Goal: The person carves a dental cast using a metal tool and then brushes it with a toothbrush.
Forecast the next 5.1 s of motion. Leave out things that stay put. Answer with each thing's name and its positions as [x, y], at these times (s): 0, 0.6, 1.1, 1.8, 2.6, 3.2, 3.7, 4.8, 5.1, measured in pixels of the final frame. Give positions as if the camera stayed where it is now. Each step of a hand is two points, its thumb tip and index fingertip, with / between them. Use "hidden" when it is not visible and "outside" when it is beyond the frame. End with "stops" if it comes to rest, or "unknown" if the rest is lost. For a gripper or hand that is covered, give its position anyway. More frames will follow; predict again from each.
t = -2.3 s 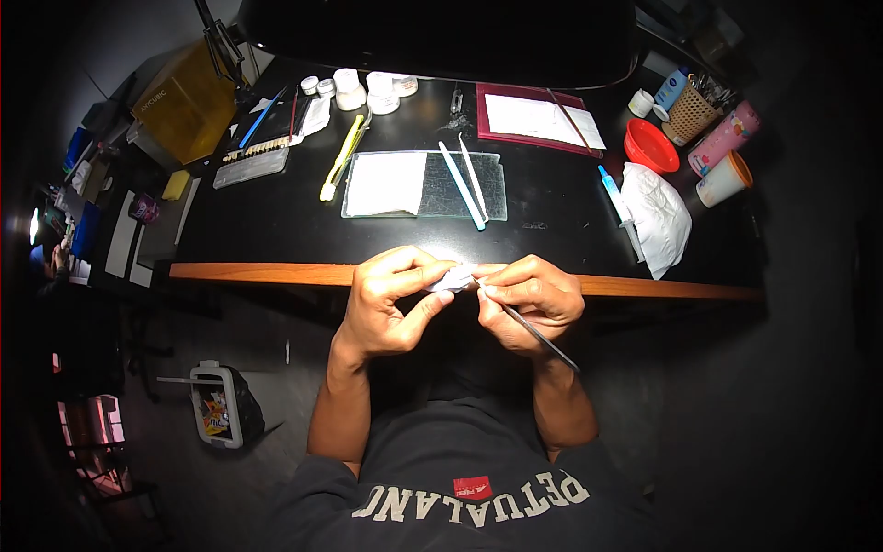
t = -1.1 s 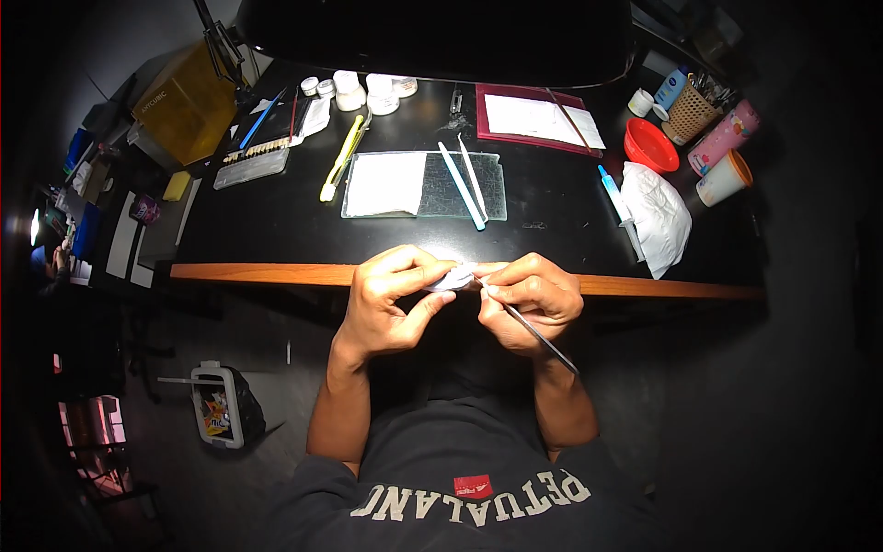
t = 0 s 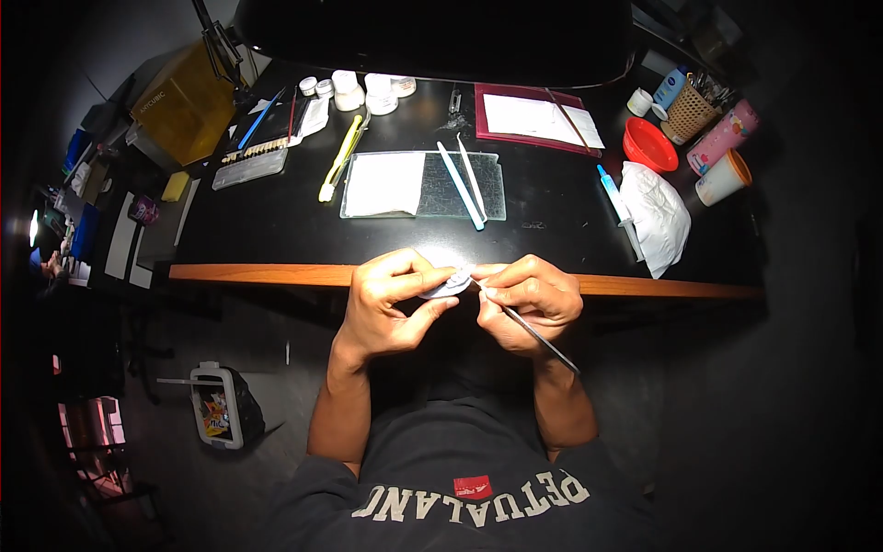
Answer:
small pale dental cast: [451, 283] [454, 281] [452, 284] [450, 283] [451, 284] [453, 261] stops
metal carving scalpel: [526, 326] [529, 326] [529, 326] [528, 327] [528, 326] [521, 323] [511, 327] [494, 326] [494, 325]
left hand: [450, 301]/[453, 271] [445, 300]/[453, 269] [450, 302]/[456, 272] [448, 301]/[452, 273] [454, 300]/[454, 272] [457, 274]/[453, 250] stops
right hand: [479, 293]/[490, 298] [484, 293]/[491, 296] [481, 293]/[490, 296] [483, 292]/[492, 297] [476, 293]/[487, 294] [479, 284]/[487, 283] [468, 281]/[484, 280] stops

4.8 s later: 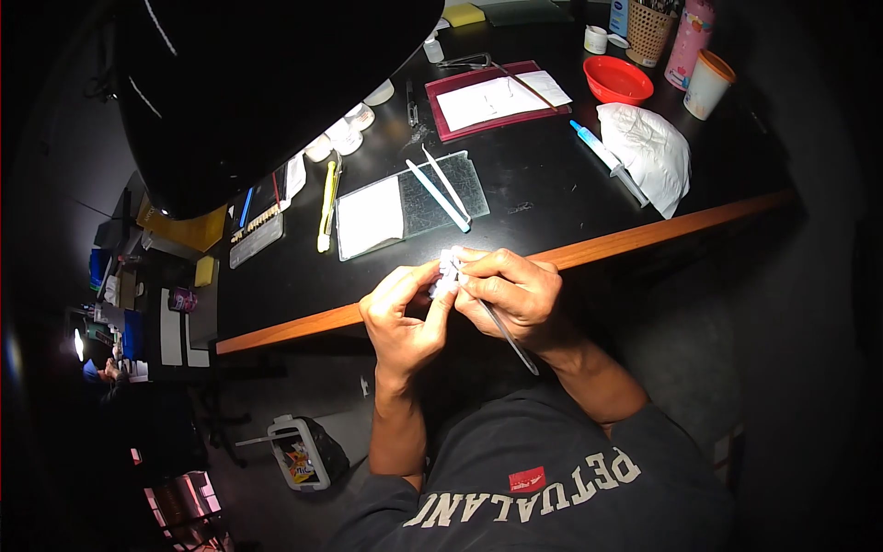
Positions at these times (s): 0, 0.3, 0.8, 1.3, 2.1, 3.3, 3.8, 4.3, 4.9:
metal carving scalpel: [497, 323] [497, 322] [506, 322] [510, 322] [514, 320] [510, 303] [514, 303] [514, 309] [508, 314]
right hand: [458, 289]/[467, 283] [458, 287]/[468, 283] [460, 287]/[465, 283] [464, 286]/[468, 282] [467, 282]/[474, 284] [467, 274]/[481, 274] [470, 272]/[476, 270] [463, 284]/[470, 280] [462, 288]/[465, 281]

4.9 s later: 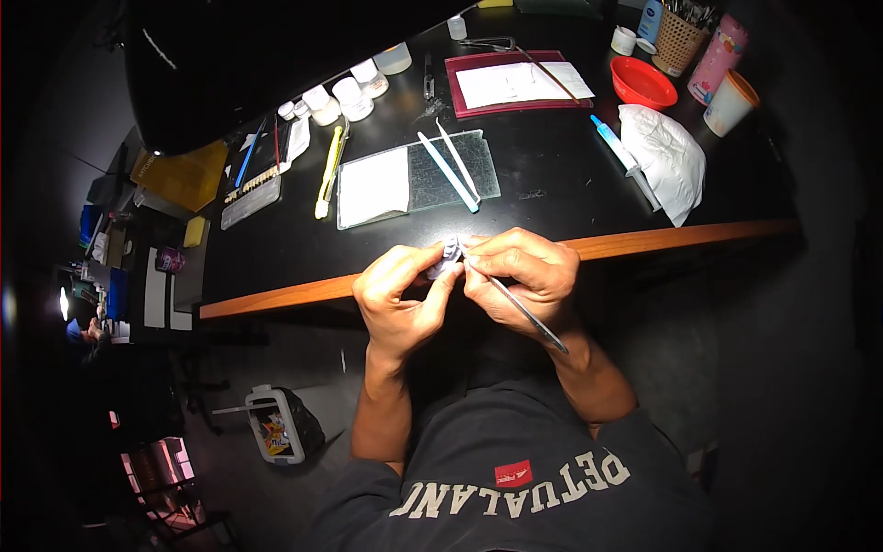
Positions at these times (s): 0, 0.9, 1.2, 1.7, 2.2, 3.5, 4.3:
left hand: [454, 264]/[444, 244] [453, 266]/[442, 244] [449, 264]/[440, 242] [448, 264]/[441, 241] [451, 265]/[443, 242] [440, 262]/[440, 232] [434, 262]/[438, 237]

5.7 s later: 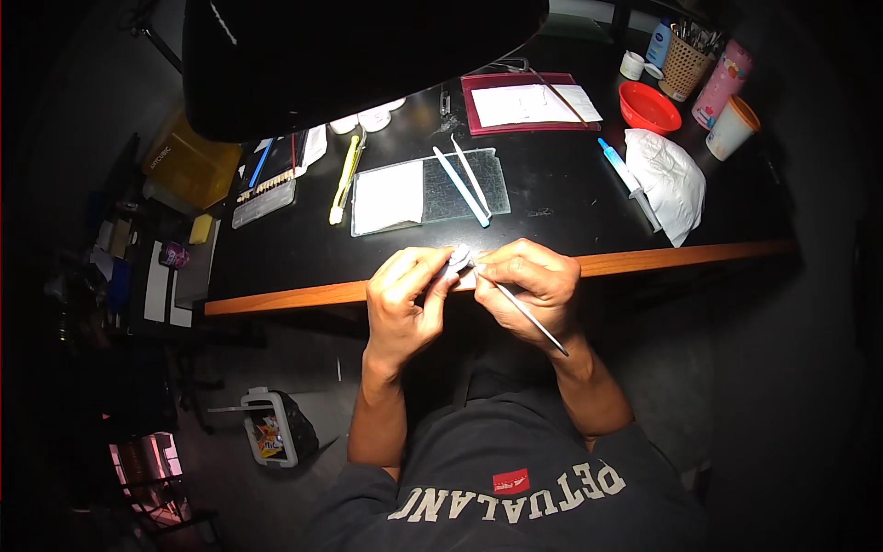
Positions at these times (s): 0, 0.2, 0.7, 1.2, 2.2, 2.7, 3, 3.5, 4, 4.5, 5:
metal carving scalpel: [519, 308] [520, 310] [519, 310] [518, 309] [510, 325] [512, 323] [513, 319] [520, 318] [524, 318] [522, 316] [520, 312]
left hand: [443, 273]/[450, 248] [442, 272]/[449, 248] [452, 275]/[450, 251] [443, 272]/[449, 248] [462, 280]/[455, 255] [464, 283]/[454, 257] [456, 282]/[454, 254] [453, 281]/[454, 254] stops

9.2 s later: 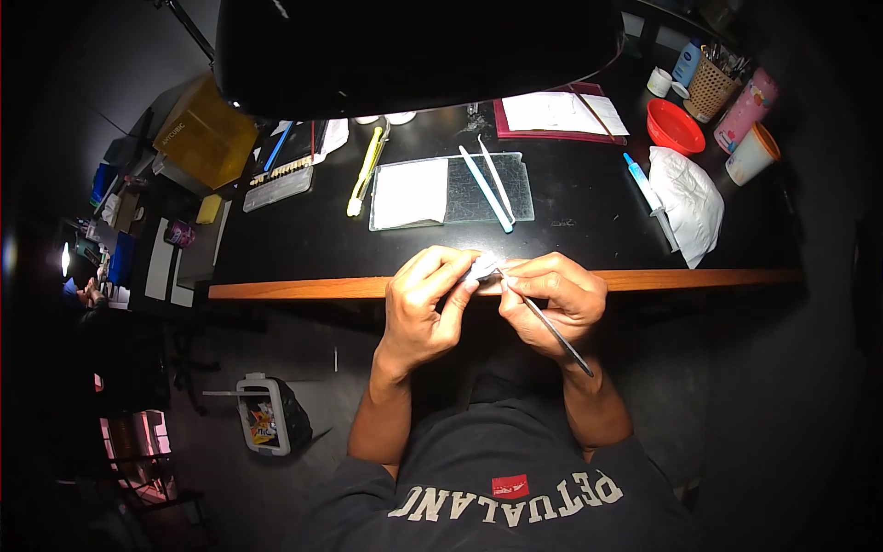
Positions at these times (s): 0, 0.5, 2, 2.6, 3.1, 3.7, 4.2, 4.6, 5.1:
small pale dental cast: [481, 268] [484, 268] [469, 269] [454, 253] [468, 261] [474, 266] [472, 264] [453, 303] [497, 384]
metal carving scalpel: [545, 322] [542, 320] [535, 311] [575, 290] [607, 216] hidden hidden hidden [587, 218]
yellow toothbrush: [364, 170] [364, 170] [364, 170] [364, 170] [364, 170] [364, 170] [356, 174] [397, 187] [544, 358]
left hand: [467, 279]/[474, 255] [466, 277]/[474, 256] [470, 280]/[465, 263] [458, 266]/[450, 244] [467, 277]/[463, 254] [471, 275]/[465, 258] [469, 275]/[465, 257] [449, 317]/[450, 295] [492, 396]/[502, 378]
right hand: [502, 289]/[508, 282] [499, 287]/[504, 281] [482, 294]/[485, 280] [520, 277]/[519, 260] [597, 202]/[591, 189] [457, 169]/[439, 168] [370, 165]/[361, 168] [435, 208]/[412, 178] [534, 362]/[552, 359]

